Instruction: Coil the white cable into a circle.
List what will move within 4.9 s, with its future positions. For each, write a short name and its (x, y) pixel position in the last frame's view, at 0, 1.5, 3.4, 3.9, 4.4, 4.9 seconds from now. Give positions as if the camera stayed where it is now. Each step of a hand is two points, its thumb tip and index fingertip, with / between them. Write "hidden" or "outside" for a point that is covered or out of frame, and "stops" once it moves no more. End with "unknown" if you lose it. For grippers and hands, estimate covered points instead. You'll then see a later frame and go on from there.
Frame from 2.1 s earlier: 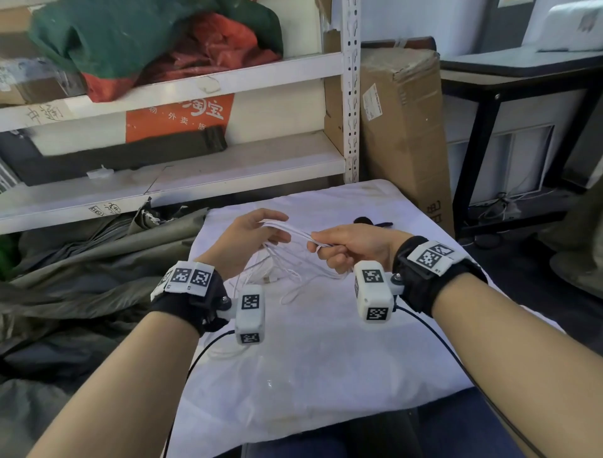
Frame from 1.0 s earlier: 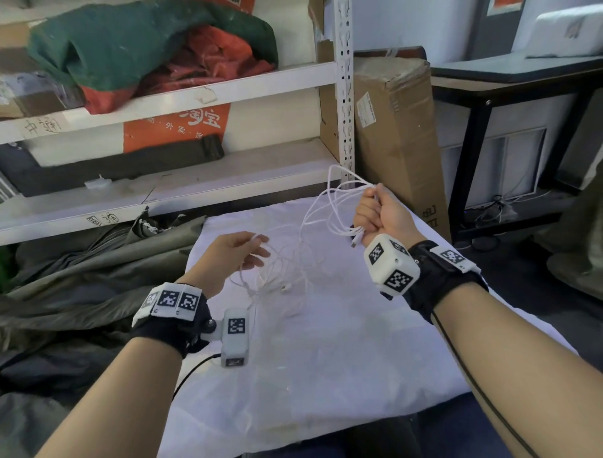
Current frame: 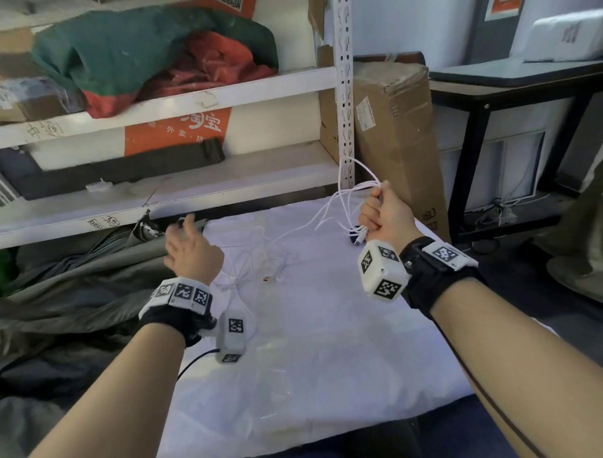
white cable: (316, 225) (316, 226) (314, 248) (304, 255) (308, 253) (292, 266)
left hand: (209, 253)/(192, 220) (213, 264)/(199, 268) (253, 268)/(249, 276) (256, 251)/(258, 253) (299, 257)/(303, 256) (294, 258)/(295, 251)
right hand: (384, 183)/(374, 194) (399, 186)/(391, 195) unknown

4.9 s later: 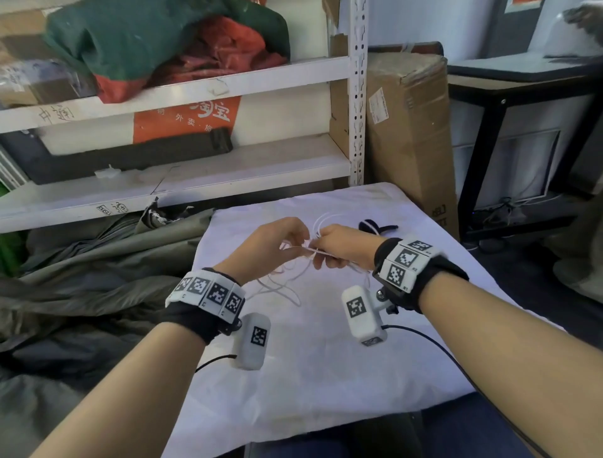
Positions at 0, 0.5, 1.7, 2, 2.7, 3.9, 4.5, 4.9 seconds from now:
white cable: (301, 257) (298, 253) (301, 254) (305, 255) (312, 256) (311, 258) (310, 250) (302, 214)
left hand: (304, 249)/(305, 242) (271, 232)/(279, 225) (288, 223)/(297, 234) (283, 234)/(292, 226) (294, 250)/(302, 254) (280, 248)/(300, 239) (293, 241)/(301, 236) (229, 205)/(235, 194)
right hand: (311, 242)/(310, 255) (316, 238)/(313, 246) (312, 244)/(318, 252) (315, 244)/(315, 250) (325, 237)/(318, 245) (329, 233)/(324, 243) (325, 228)/(320, 236) (359, 212)/(358, 218)

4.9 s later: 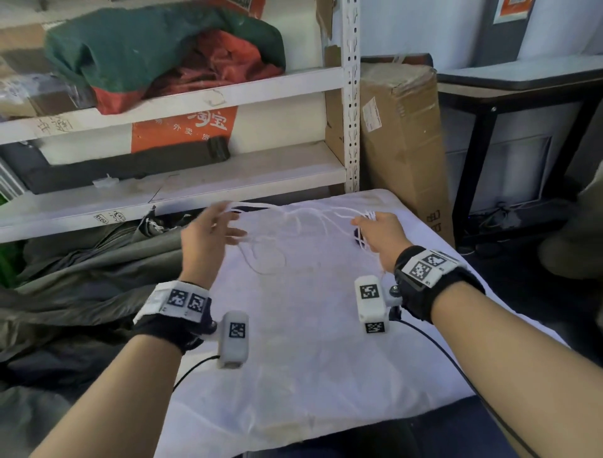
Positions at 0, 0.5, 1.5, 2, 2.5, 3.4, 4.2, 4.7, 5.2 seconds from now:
white cable: (297, 222) (294, 254) (289, 254) (289, 258) (292, 264) (292, 271) (296, 274) (297, 276) (249, 223)
left hand: (225, 213)/(231, 202) (192, 268)/(190, 253) (267, 221)/(269, 223) (286, 213)/(276, 217) (273, 246)/(285, 234) (282, 226)/(296, 222) (303, 255)/(315, 241) (302, 243)/(292, 260) (204, 189)/(218, 187)
right hand: (353, 219)/(352, 225) (361, 217)/(360, 221) (349, 223)/(351, 228) (312, 232)/(320, 238) (306, 239)/(307, 248) (310, 233)/(310, 250) (295, 217)/(312, 253) (304, 233)/(303, 250) (333, 238)/(325, 243)

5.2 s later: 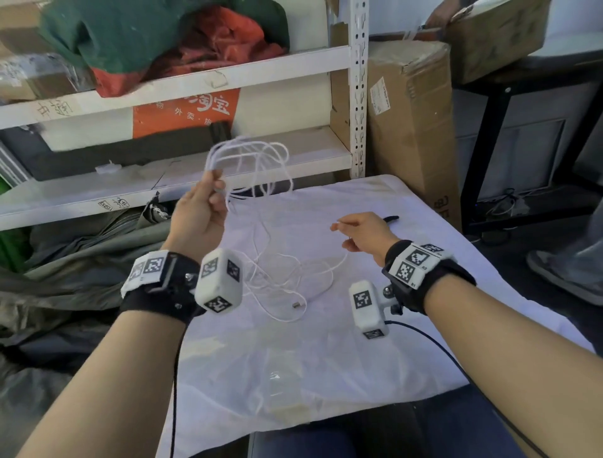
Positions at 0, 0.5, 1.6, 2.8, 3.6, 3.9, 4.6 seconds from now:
white cable: (254, 208) (279, 242) (280, 262) (314, 230) (299, 257) (303, 227) (323, 204)
left hand: (208, 172)/(223, 171) (256, 183)/(267, 193) (283, 207)/(281, 213) (292, 188)/(296, 188) (276, 215)/(278, 231) (241, 225)/(245, 236) (215, 197)/(238, 195)
right hand: (340, 224)/(332, 228) (331, 185)/(326, 178) (282, 195)/(287, 223) (338, 158)/(344, 173) (324, 186)/(332, 197) (381, 156)/(395, 162) (384, 188)/(391, 195)

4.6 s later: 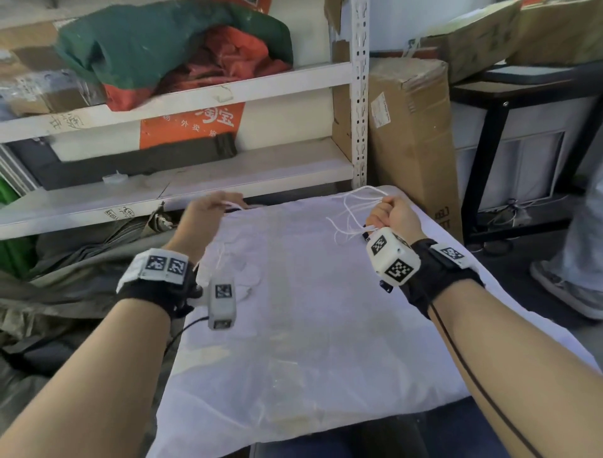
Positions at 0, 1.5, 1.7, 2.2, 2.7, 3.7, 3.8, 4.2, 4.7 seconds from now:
white cable: (325, 215) (307, 255) (298, 254) (322, 206) (363, 229) (293, 281) (300, 270) (319, 248) (308, 231)
left hand: (220, 208)/(242, 207) (286, 228)/(294, 225) (284, 225)/(293, 224) (284, 223)/(285, 259) (265, 262)/(265, 270) (284, 228)/(278, 237) (277, 232)/(270, 243) (287, 304)/(281, 297) (213, 252)/(212, 251)
right hand: (384, 200)/(391, 207) (322, 219)/(327, 246) (309, 236)/(321, 259) (361, 171)/(362, 179) (419, 209)/(409, 209) (305, 238)/(309, 257) (319, 225)/(322, 239) (359, 190)/(355, 202) (410, 207)/(410, 211)

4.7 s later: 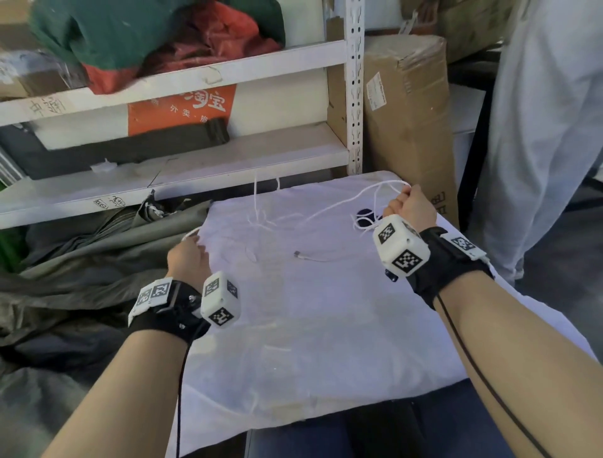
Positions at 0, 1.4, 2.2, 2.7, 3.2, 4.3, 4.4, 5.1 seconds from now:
white cable: (301, 217) (299, 202) (305, 239) (298, 243) (320, 194) (302, 245) (302, 245) (302, 256)
left hand: (204, 240)/(203, 240) (192, 210)/(196, 201) (291, 206)/(289, 187) (289, 193)/(292, 200) (278, 220)/(264, 236) (312, 257)/(305, 259) (316, 256)/(311, 259) (275, 241)/(279, 240)
right hand: (406, 191)/(406, 195) (414, 192)/(411, 195) (360, 180)/(356, 190) (307, 202)/(317, 221) (375, 154)/(387, 164) (322, 208)/(315, 217) (311, 218)/(308, 229) (307, 236)/(322, 245)

